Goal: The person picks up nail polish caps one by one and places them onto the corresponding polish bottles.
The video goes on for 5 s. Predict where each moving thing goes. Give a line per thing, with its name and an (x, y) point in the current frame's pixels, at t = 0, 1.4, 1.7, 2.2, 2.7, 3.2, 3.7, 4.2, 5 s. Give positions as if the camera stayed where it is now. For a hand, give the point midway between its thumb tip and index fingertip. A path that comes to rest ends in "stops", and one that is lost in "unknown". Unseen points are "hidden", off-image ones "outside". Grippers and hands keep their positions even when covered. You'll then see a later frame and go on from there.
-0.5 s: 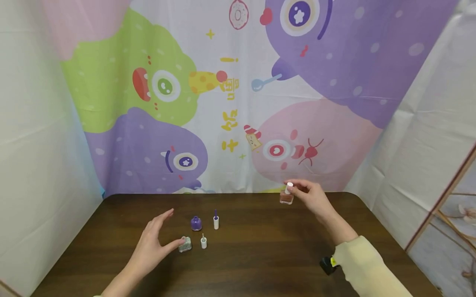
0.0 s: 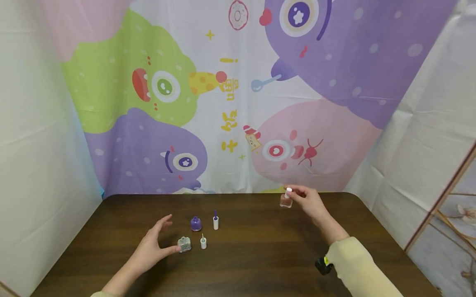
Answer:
pink nail polish bottle with white cap: (286, 200) (284, 217) stops
left hand: (178, 226) (186, 240) stops
right hand: (281, 188) (279, 205) (279, 206) (280, 200) (275, 191) (263, 187) (248, 191) (234, 202) (221, 218)

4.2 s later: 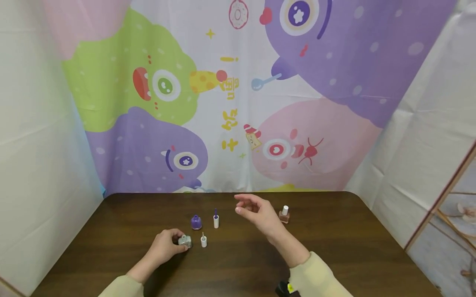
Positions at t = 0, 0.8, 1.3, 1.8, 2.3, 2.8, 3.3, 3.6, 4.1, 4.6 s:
white cap with silver polish brush: (204, 241) (204, 241) (204, 241) (204, 241) (204, 241) (204, 241) (204, 243) (208, 242) (217, 236) (225, 226)
right hand: (234, 200) (221, 216) (213, 228) (206, 238) (204, 236) (202, 237) (203, 239) (207, 238) (215, 232) (222, 223)

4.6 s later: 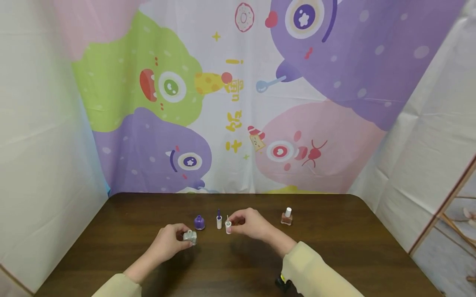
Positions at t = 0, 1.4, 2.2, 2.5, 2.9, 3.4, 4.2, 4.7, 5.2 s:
silver glitter nail polish bottle: (190, 237) (203, 223) (221, 221) (226, 219) (231, 218) (237, 221) (244, 228) (248, 233) (248, 234)
white cap with silver polish brush: (228, 227) (260, 196) (272, 186) (275, 185) (274, 185) (270, 195) (271, 204) (271, 211) (270, 211)
left hand: (192, 235) (204, 222) (220, 220) (225, 219) (230, 217) (236, 219) (244, 227) (246, 231) (247, 232)
right hand: (225, 223) (255, 194) (266, 186) (269, 186) (267, 186) (267, 194) (267, 202) (265, 208) (263, 208)

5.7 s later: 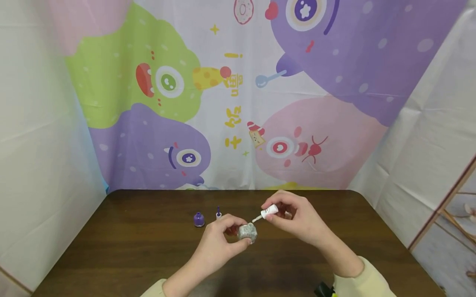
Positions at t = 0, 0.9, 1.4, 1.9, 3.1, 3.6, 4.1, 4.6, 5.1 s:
white cap with silver polish brush: (269, 212) (266, 217) (261, 220) (257, 223) stops
right hand: (261, 210) (258, 216) (254, 218) (251, 222) (249, 225) (250, 225) (250, 225) (249, 218) (249, 219)

